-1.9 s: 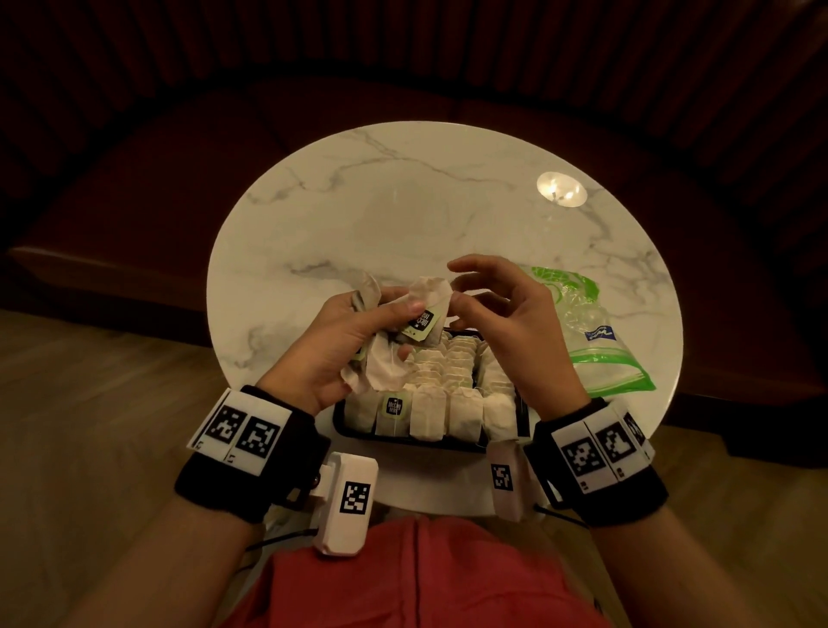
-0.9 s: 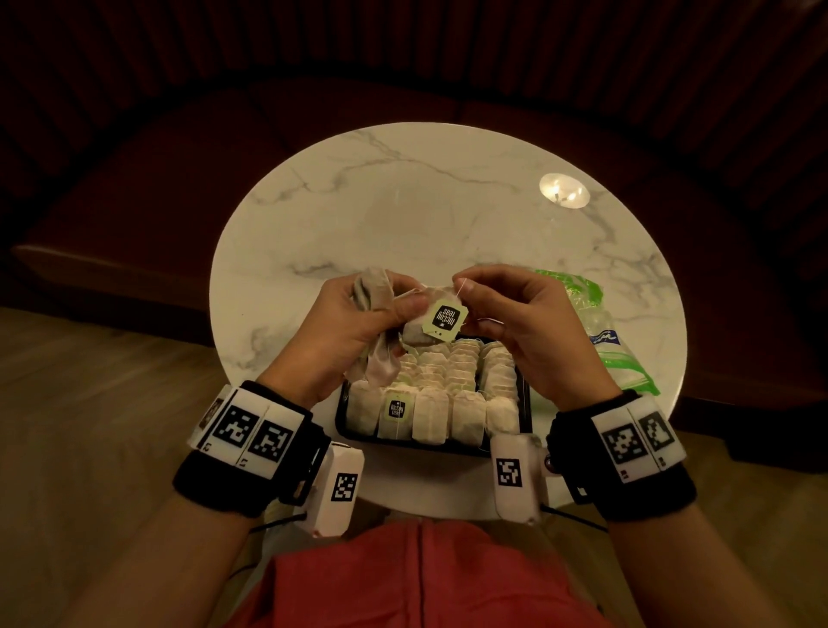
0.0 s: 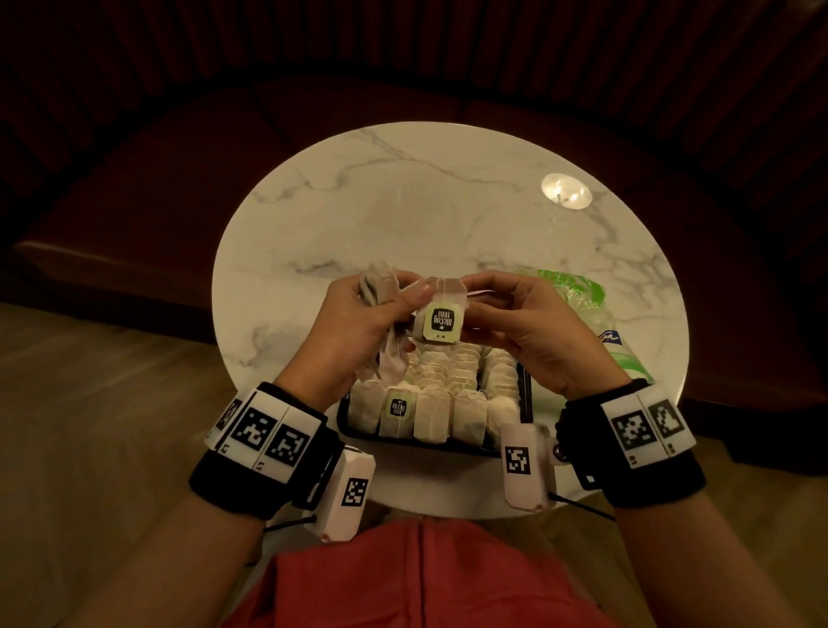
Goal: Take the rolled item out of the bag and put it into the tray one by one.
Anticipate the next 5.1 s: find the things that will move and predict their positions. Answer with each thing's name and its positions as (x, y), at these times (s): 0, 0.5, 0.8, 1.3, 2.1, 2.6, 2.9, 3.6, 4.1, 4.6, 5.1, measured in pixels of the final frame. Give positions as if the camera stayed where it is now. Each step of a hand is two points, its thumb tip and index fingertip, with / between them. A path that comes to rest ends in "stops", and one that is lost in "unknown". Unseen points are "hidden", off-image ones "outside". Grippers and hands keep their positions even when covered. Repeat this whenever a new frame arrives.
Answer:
bunch of white tea bags: (384, 324) (375, 287) (374, 292) (329, 350) (340, 363) (346, 358) (349, 358) (313, 364) (319, 365) (325, 363) (347, 383)
tea bag with green tag: (441, 312) (431, 308) (426, 318) (398, 406) (382, 416) (382, 416) (382, 416) (382, 416) hidden hidden hidden
white tea bag: hidden hidden hidden hidden (357, 324) (378, 306) (380, 294) (387, 391) (396, 409) (390, 411) (385, 414)
left hand: (427, 286)/(428, 285) (414, 268)/(408, 290) (412, 283)/(407, 304) (359, 290)/(362, 302) (363, 293)/(392, 308) (386, 314)/(388, 295) (390, 313)/(391, 299) (351, 307)/(351, 309) (358, 309)/(361, 309) (364, 311)/(367, 312) (389, 339)/(380, 329)
right hand: (456, 303)/(449, 292) (427, 336)/(438, 295) (431, 333)/(431, 321) (404, 418)/(411, 394) (393, 327)/(397, 293) (420, 293)/(416, 277) (407, 304)/(405, 296) (395, 407)/(391, 375) (400, 424)/(396, 392) (389, 412)/(388, 391) (388, 313)/(387, 332)

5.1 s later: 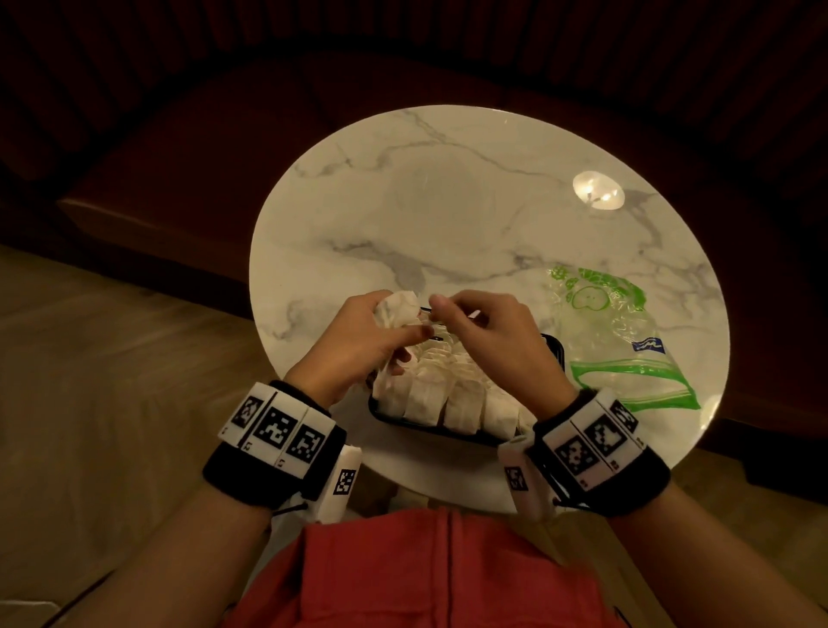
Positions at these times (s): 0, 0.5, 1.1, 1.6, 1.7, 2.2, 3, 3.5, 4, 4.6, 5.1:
bunch of white tea bags: (386, 365) (370, 372) (368, 365) (363, 363) (360, 364) (343, 360) (363, 320) (381, 289) (394, 292) hidden hidden
white tea bag: (399, 309) (434, 286) (421, 277) (412, 309) (409, 319) (390, 388) stops
white tea bag: hidden hidden hidden hidden hidden hidden hidden hidden hidden (427, 256) (438, 277)
white tea bag: hidden hidden hidden hidden hidden hidden hidden hidden hidden (364, 313) (385, 326)
left hand: (431, 325)/(422, 315) (413, 298)/(420, 309) (414, 296)/(415, 279) (404, 298)/(404, 292) (402, 300)/(404, 296) (357, 280)/(375, 300) (345, 274)/(382, 275) (353, 243)/(406, 266) (367, 245)/(412, 270) (387, 248)/(413, 265) (415, 273)/(413, 252)
right hand: (435, 298)/(430, 318) (452, 285)/(441, 289) (429, 297)/(449, 245) (428, 311)/(421, 294) (423, 325)/(413, 310) (393, 393)/(388, 381) (373, 333)/(370, 300) (405, 269)/(397, 271) (417, 263)/(410, 257) (450, 235)/(439, 232) (452, 254)/(438, 251)

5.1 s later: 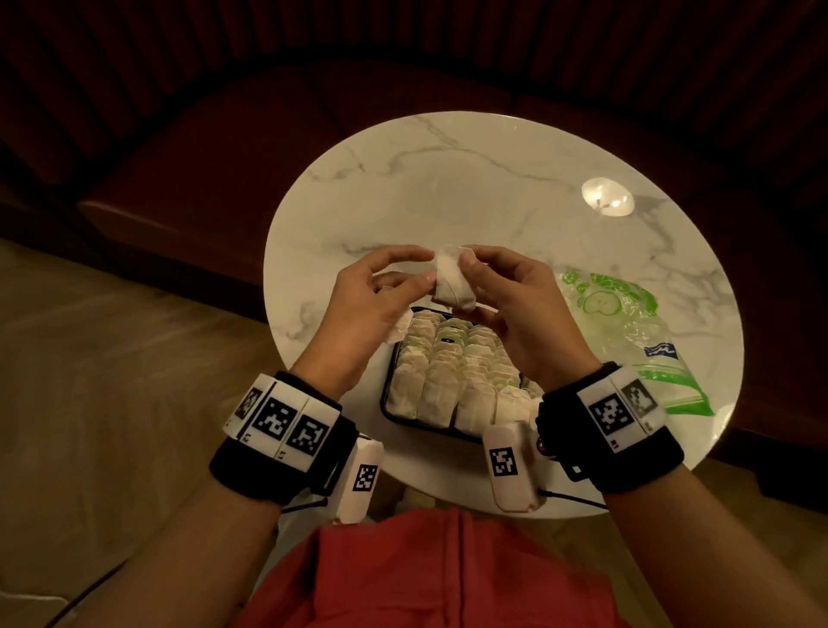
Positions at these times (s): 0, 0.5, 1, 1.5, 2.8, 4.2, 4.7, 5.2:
white tea bag: (452, 278) (460, 279) (463, 294) (450, 316) (492, 303) (478, 408) stops
white tea bag: (399, 326) (391, 284) (389, 281) (382, 275) (422, 348) (444, 343) (461, 319) (475, 328)
left hand: (429, 274)/(427, 254) (432, 270)/(439, 264) (433, 266)/(443, 256) (437, 270)/(437, 263) (459, 302)/(464, 307) (418, 274)/(461, 325) (458, 329)/(467, 319) (467, 342)/(475, 327)
right hand: (466, 256)/(452, 254) (462, 271)/(462, 253) (462, 276)/(450, 271) (453, 281)/(434, 285) (498, 305)/(503, 281) (455, 361)/(441, 323) (475, 320)/(462, 308) (492, 299)/(484, 309)

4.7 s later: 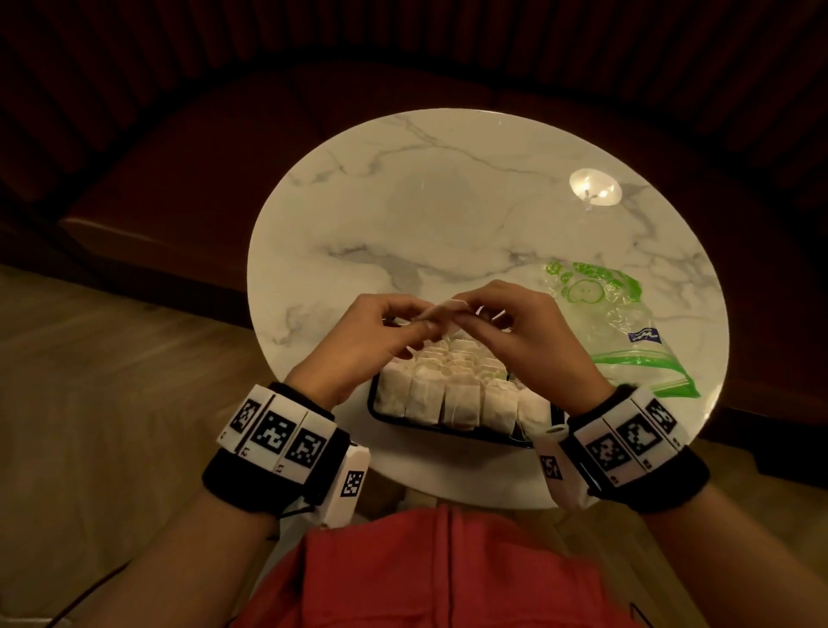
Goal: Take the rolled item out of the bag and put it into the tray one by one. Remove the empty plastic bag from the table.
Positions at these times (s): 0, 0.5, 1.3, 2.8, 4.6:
white tea bag: (441, 315) (455, 322) (452, 302) (466, 327) (535, 412)
left hand: (439, 324)/(448, 314) (448, 337)/(457, 322) (444, 279)/(450, 271) (462, 308)/(473, 300) (244, 511)/(246, 519)
right hand: (455, 314)/(441, 303) (470, 292)/(463, 303) (470, 297)/(459, 293) (474, 295)/(470, 298) (526, 425)/(520, 402)

